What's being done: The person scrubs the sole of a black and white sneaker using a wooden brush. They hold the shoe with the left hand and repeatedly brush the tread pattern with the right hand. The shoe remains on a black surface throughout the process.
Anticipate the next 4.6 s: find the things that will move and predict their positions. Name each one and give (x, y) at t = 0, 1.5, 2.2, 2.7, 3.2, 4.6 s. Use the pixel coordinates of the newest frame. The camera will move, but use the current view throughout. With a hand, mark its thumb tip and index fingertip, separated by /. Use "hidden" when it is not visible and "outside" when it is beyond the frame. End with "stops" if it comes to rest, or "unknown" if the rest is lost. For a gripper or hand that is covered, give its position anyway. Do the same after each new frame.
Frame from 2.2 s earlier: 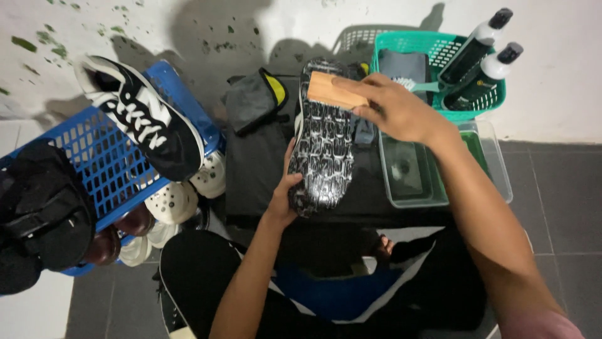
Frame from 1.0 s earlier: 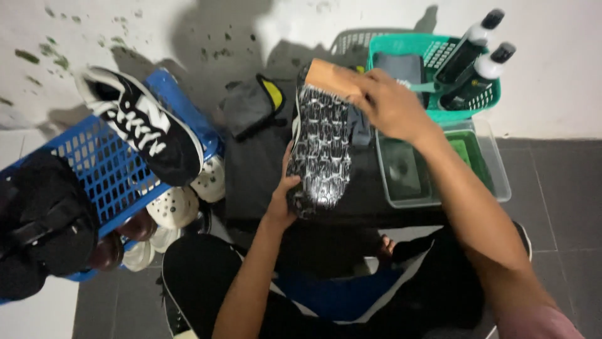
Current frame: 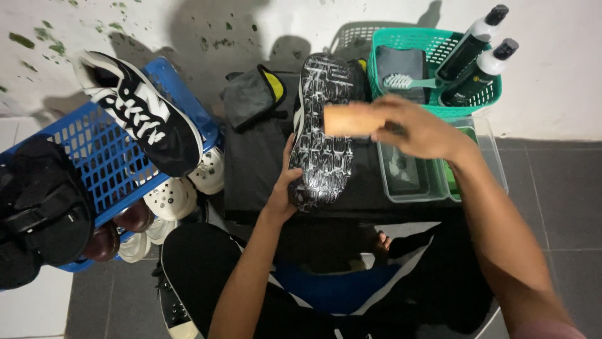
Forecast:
wooden brush: (356, 120) (348, 80) (357, 104) (356, 150) (356, 139) (358, 142)
left hand: (296, 168)/(292, 137) (287, 159)/(306, 148) (304, 170)/(296, 136) (285, 159)/(297, 143) (287, 156)/(303, 144) (287, 156)/(298, 135)
right hand: (374, 135)/(354, 114) (362, 98)/(350, 72) (373, 129)/(358, 96) (376, 167)/(351, 129) (376, 157)/(351, 121) (381, 155)/(351, 125)

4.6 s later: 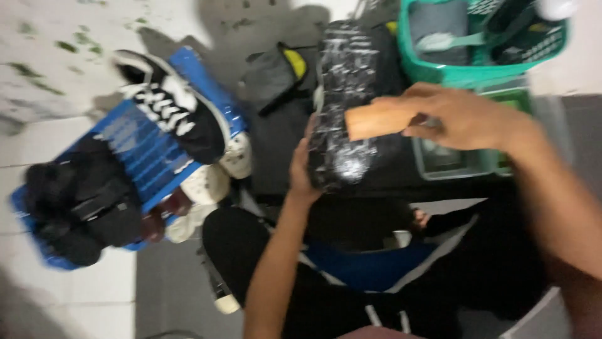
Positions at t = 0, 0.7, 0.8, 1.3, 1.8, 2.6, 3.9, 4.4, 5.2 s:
wooden brush: (380, 120) (364, 119) (358, 124) (337, 135) (339, 169) (396, 128) (376, 154) stops
left hand: (306, 140)/(316, 117) (301, 134)/(312, 113) (301, 134)/(312, 113) (305, 131)/(316, 116) (312, 137)/(322, 117) (305, 143)/(311, 118) (300, 138)/(325, 129) stops
right hand: (407, 132)/(372, 101) (390, 130)/(363, 99) (381, 144)/(362, 116) (359, 149)/(344, 118) (367, 170)/(343, 145) (432, 136)/(407, 103) (406, 154)/(372, 133) (412, 142)/(368, 134) (396, 152)/(375, 134)

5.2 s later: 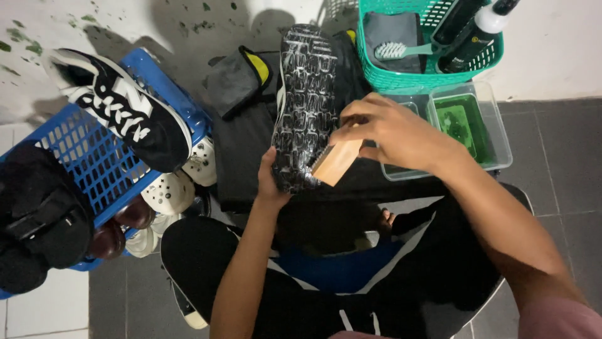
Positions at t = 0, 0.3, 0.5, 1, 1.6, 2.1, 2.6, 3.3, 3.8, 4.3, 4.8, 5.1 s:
black and white sneaker: (306, 109) (304, 110) (303, 109) (305, 111) (309, 114) (310, 115) (313, 121) (308, 115) stops
wooden brush: (339, 158) (326, 174) (318, 173) (325, 161) (330, 124) (333, 118) (336, 103) (347, 133) (353, 110) (349, 122) (349, 119) (353, 124)
left hand: (269, 141)/(293, 135) (268, 141)/(294, 137) (270, 144)/(293, 138) (268, 140)/(294, 131) (274, 141)/(295, 130) (279, 145)/(295, 130) (283, 153)/(296, 136) (276, 149)/(295, 139) stops
right hand: (359, 157)/(338, 140) (346, 174)/(323, 161) (338, 176)/(317, 155) (342, 168)/(326, 141) (343, 138)/(337, 106) (344, 140)/(337, 104) (346, 125)/(342, 85) (362, 147)/(345, 120) (367, 133)/(360, 103) (361, 137)/(351, 111) (362, 134)/(351, 104) (366, 137)/(351, 107)

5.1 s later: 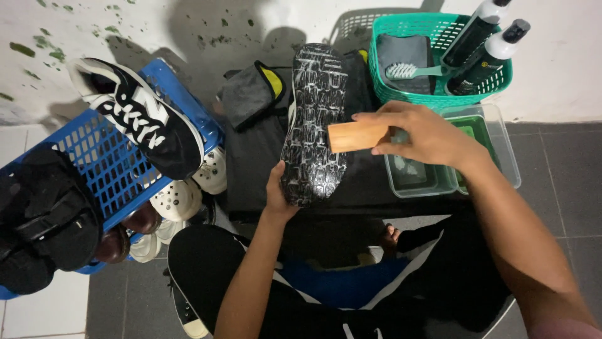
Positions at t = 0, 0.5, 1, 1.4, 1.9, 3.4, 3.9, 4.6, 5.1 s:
black and white sneaker: (316, 124) (316, 125) (316, 124) (319, 124) (320, 132) (318, 138) stops
wooden brush: (359, 136) (358, 122) (358, 148) (358, 125) (354, 132) (333, 97) (344, 68) (351, 75) (339, 92)
left hand: (280, 157)/(302, 146) (281, 158)/(302, 148) (281, 156)/(302, 147) (283, 155)/(306, 147) (302, 168)/(291, 133) (304, 183)/(292, 138) (304, 187)/(293, 140) (281, 172)/(300, 164) (284, 171)/(303, 159)
right hand: (371, 149)/(358, 119) (369, 143)/(362, 112) (374, 155)/(352, 129) (376, 142)/(360, 99) (372, 150)/(355, 118) (348, 114)/(335, 90) (359, 92)/(347, 56) (362, 95)/(354, 62) (355, 110)/(337, 80)

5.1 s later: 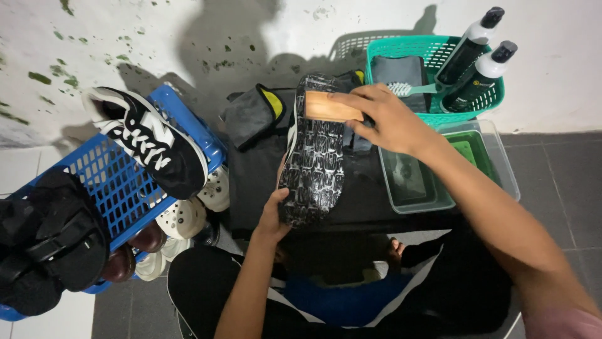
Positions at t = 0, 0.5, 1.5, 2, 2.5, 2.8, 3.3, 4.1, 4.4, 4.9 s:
wooden brush: (335, 107) (341, 111) (338, 96) (333, 85) (339, 96) (351, 101) (349, 73) (356, 80) (349, 94) (351, 94)
left hand: (285, 183)/(303, 171) (304, 204)/(297, 158) (287, 195)/(304, 186) (287, 194)/(306, 178) (284, 163)/(306, 167) (284, 163)/(304, 167) (289, 171)/(307, 170) (293, 170)/(311, 173) (293, 169)/(311, 173) (296, 172)/(308, 166)
right hand: (350, 123)/(332, 97) (354, 128)/(336, 102) (357, 115)/(336, 80) (348, 105)/(333, 72) (356, 116)/(334, 83) (366, 120)/(349, 98) (358, 90)/(356, 60) (368, 97)/(359, 69) (361, 106)/(352, 81) (368, 114)/(358, 78)

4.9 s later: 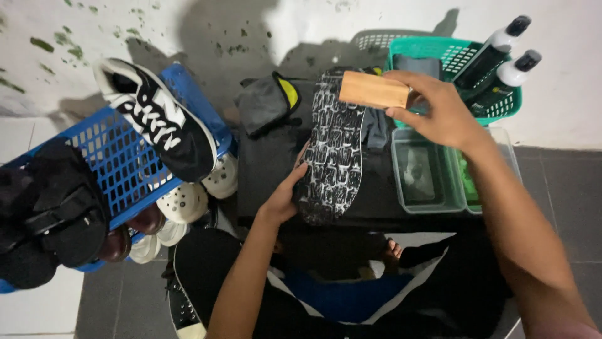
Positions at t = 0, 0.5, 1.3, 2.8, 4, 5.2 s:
wooden brush: (374, 90) (380, 84) (385, 92) (380, 113) (381, 98) (378, 106)
left hand: (306, 165)/(317, 160) (318, 173)/(314, 141) (307, 158)/(310, 137) (316, 168)/(316, 137) stops
right hand: (389, 111)/(384, 74) (394, 103)/(391, 72) (404, 112)/(398, 76) (399, 125)/(384, 92) (399, 115)/(391, 85) (397, 122)/(386, 89)

